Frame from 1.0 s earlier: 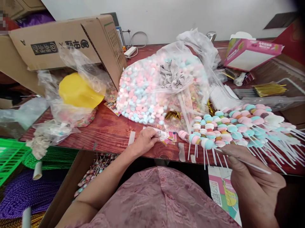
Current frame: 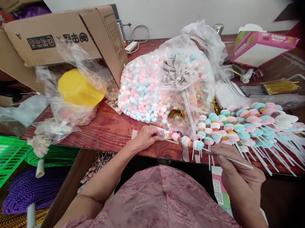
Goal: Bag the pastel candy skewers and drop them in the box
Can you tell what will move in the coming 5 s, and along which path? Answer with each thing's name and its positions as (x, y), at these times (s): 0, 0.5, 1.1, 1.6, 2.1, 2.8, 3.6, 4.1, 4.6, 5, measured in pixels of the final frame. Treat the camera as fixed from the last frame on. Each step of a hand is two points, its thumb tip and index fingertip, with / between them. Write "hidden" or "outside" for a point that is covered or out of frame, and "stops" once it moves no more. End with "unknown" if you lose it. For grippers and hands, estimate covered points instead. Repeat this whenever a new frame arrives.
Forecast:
pink-tipped pastel candy skewer: (192, 143) (191, 147) (176, 141) (171, 143) (178, 142) (170, 148) (163, 143) (167, 153) (156, 162) (161, 153)
clear printed candy wrapper: (163, 133) (163, 133) (163, 135) (164, 141) (168, 140) (169, 148) (162, 145) (165, 157) (153, 164) (159, 154)
left hand: (163, 139)/(160, 139) (163, 138)/(160, 139) (164, 141)/(161, 139) (168, 143)/(165, 144) (177, 151)/(165, 144) (185, 161)/(176, 153) (170, 127)/(174, 132) (172, 143)/(167, 153) (169, 155)/(163, 161) (163, 158)/(160, 161)
right hand: (217, 157)/(216, 152) (216, 161)/(215, 156) (197, 146)/(194, 143) (191, 152)/(188, 148) (197, 147)/(195, 144) (178, 148)/(174, 148) (176, 136)/(176, 127) (173, 139)/(171, 142) (174, 152)/(162, 151) (170, 153)/(170, 161)

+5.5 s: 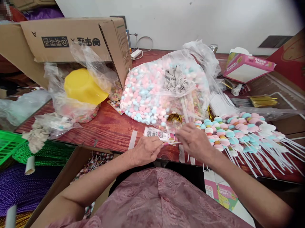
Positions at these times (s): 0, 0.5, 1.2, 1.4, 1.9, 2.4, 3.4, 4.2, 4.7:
pink-tipped pastel candy skewer: (165, 144) (152, 144) (165, 142) (160, 146) (159, 153) (156, 150) (159, 155) (152, 171) (150, 172)
clear printed candy wrapper: (163, 144) (150, 146) (164, 146) (159, 149) (157, 155) (155, 153) (157, 158) (149, 172) (147, 172)
gold twist tie: hidden hidden (175, 125) (174, 130) (171, 141) (176, 135) (165, 144) (167, 165) hidden
left hand: (162, 146)/(160, 153) (159, 134)/(158, 138) (170, 130)/(170, 133) (168, 136)/(167, 137) (168, 145)/(166, 148) (165, 141)/(165, 143) (167, 145)/(165, 152) (168, 174)/(165, 174) (164, 185)/(163, 178)
right hand: (177, 135)/(177, 141) (181, 117)/(180, 119) (181, 126)/(179, 129) (179, 133)/(175, 132) (171, 140)/(169, 145) (183, 141)/(181, 143) (171, 150)/(172, 140) (175, 172)/(167, 176) (170, 177)/(166, 181)

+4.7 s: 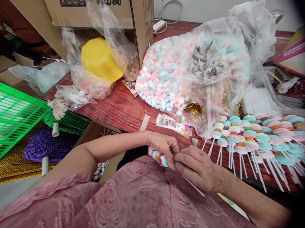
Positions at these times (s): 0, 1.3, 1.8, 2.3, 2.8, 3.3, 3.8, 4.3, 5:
pink-tipped pastel candy skewer: (161, 158) (181, 145) (172, 136) (110, 153) hidden hidden hidden hidden hidden
clear printed candy wrapper: (158, 157) (179, 150) (171, 136) (109, 154) hidden hidden hidden hidden hidden
gold twist tie: hidden (186, 127) (179, 129) hidden hidden hidden hidden hidden hidden
blue-tipped pastel candy skewer: hidden hidden hidden hidden hidden hidden (244, 150) (202, 147) (210, 140)
clear printed candy wrapper: (174, 125) (174, 125) (174, 125) (174, 125) (174, 125) (174, 125) (174, 125) (189, 122) (184, 119)
left hand: (176, 174)/(174, 167) (187, 131)/(192, 123) (177, 143)/(181, 140) (118, 150)/(123, 147) (176, 126)/(177, 128) (173, 123)/(176, 127) (172, 127)/(172, 128) stops
right hand: (182, 168)/(176, 170) (193, 137)/(186, 135) (183, 135)/(181, 137) (160, 150)/(158, 153) (246, 152)/(236, 147) (245, 151)/(232, 145) (281, 172)/(287, 158) (216, 146)/(209, 148) (228, 144)/(224, 143)

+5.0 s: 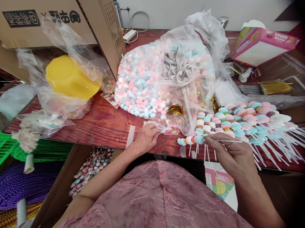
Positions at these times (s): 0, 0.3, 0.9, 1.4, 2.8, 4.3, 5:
blue-tipped pastel candy skewer: (193, 140) (189, 139) (183, 139) (190, 137) (190, 139) (187, 141) (182, 144)
clear printed candy wrapper: (163, 129) (162, 129) (163, 130) (161, 128) (159, 128) (164, 138) (164, 142)
left hand: (159, 132)/(159, 135) (159, 132)/(160, 136) (160, 134)/(160, 136) (160, 133)/(161, 135) (160, 132)/(160, 135) (161, 138)/(163, 141) (161, 141)/(165, 142)
right hand: (208, 141)/(205, 141) (203, 141)/(199, 142) (190, 137)/(189, 143) (204, 136)/(200, 138) (207, 152)/(206, 149) (207, 139)/(205, 139) (200, 140)/(197, 140)

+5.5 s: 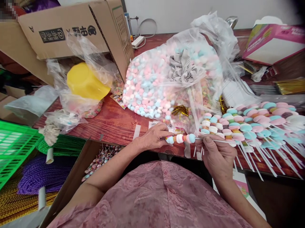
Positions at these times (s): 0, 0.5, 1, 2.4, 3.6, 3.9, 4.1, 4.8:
blue-tipped pastel candy skewer: (185, 139) (192, 138) (191, 142) (185, 145) (186, 146) (202, 143) (220, 147) (183, 141)
clear printed candy wrapper: (165, 137) (172, 142) (174, 142) hidden hidden (170, 150) (167, 149) (173, 134)
left hand: (172, 142)/(175, 137) (186, 160)/(184, 145) (172, 148)/(191, 134) (182, 154)/(184, 130) (185, 162)/(184, 128) (178, 159)/(183, 136) (175, 155)/(180, 139) (175, 142)/(188, 117)
right hand: (204, 138)/(200, 136) (210, 139)/(206, 137) (206, 141)/(201, 143) (206, 138)/(203, 141) (204, 137)/(203, 142) (225, 137)/(223, 143) (245, 137)/(241, 143) (188, 139)/(177, 130)

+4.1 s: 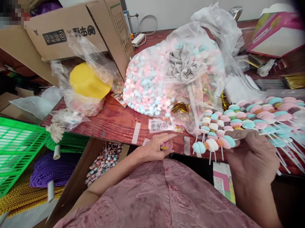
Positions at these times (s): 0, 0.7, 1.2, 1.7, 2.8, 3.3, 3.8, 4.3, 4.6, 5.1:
blue-tipped pastel candy skewer: (218, 144) (179, 137) (174, 137) (170, 139) hidden (198, 136) (192, 142) (187, 141) (193, 143) (208, 136)
clear printed candy wrapper: (166, 146) (170, 131) (163, 127) (161, 128) (167, 135) (171, 139) (171, 144) (169, 144) (167, 143) (168, 139)
left hand: (174, 151)/(179, 136) (173, 139)/(186, 114) (166, 137)/(172, 120) (164, 138)/(163, 139) (165, 138)/(163, 140) (167, 142)/(169, 145) (167, 143)/(169, 146) (165, 145)/(166, 148) (161, 143)/(162, 143) (164, 141)/(162, 142)
right hand: (244, 133)/(239, 139) (184, 135)/(172, 127) (178, 128)/(173, 130) (173, 131)/(171, 133) unknown

